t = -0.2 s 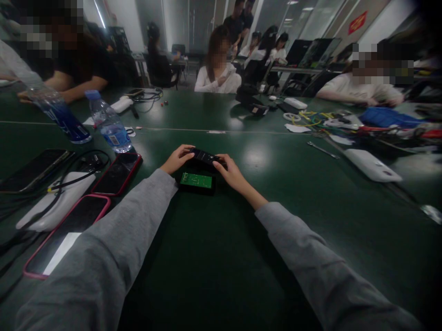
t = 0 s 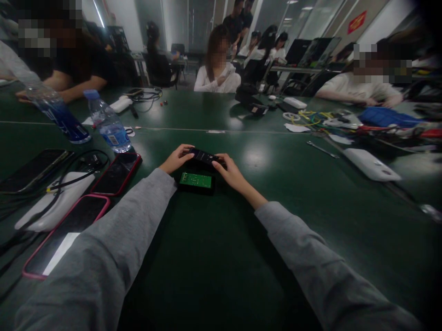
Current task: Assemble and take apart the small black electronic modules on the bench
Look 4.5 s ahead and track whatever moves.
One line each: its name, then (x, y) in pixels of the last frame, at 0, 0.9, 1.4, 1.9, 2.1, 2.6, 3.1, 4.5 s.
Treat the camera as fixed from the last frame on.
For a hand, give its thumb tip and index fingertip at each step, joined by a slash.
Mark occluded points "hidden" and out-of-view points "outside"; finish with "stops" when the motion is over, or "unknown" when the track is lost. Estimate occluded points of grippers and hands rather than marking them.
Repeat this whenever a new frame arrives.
left hand: (193, 155)/(194, 148) (191, 166)/(195, 148) (192, 167)/(196, 149) (194, 165)/(197, 151) (194, 163)/(197, 151) stops

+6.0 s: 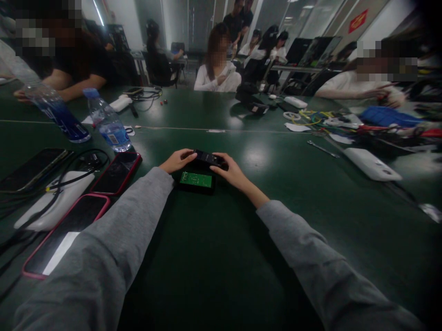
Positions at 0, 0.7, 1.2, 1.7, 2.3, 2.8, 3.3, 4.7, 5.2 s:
black case with green circuit board: (196, 181) (196, 181) (196, 181) (197, 181) (204, 168) (205, 169) (201, 165) (194, 162) (197, 160)
left hand: (197, 155)/(196, 153) (196, 154)/(197, 150) (195, 153)/(196, 146) (179, 187)/(201, 159) (188, 164)/(192, 151) (199, 161)/(200, 157) (196, 156)/(196, 153) (192, 149)/(197, 147) (192, 149)/(196, 147)
right hand: (211, 168)/(212, 155) (213, 167)/(216, 155) (212, 167)/(217, 155) (215, 165)/(220, 153) (216, 165)/(220, 153) (216, 165)/(220, 152) (216, 165)/(220, 151) (207, 171)/(210, 151) (208, 171)/(211, 152)

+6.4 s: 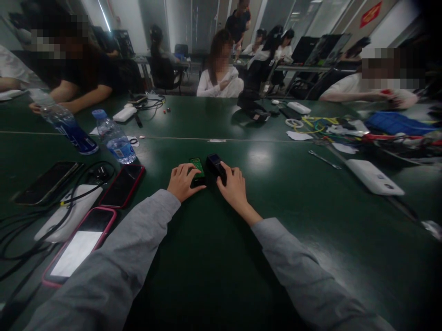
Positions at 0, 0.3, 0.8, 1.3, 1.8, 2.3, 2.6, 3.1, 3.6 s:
left hand: (205, 187)/(199, 173) (202, 185)/(196, 174) (198, 185)/(197, 174) (194, 182)/(195, 172) (194, 182)/(197, 171) (194, 180)/(196, 168) (197, 173)/(183, 159) (194, 166)/(188, 164) (191, 165)/(187, 160)
right hand: (221, 178)/(223, 163) (220, 178)/(222, 162) (201, 191)/(204, 170) (196, 185)/(197, 172) (196, 179)/(199, 173) (200, 174)/(200, 169) (200, 174)/(205, 161) (196, 177)/(200, 166) (197, 177)/(199, 166)

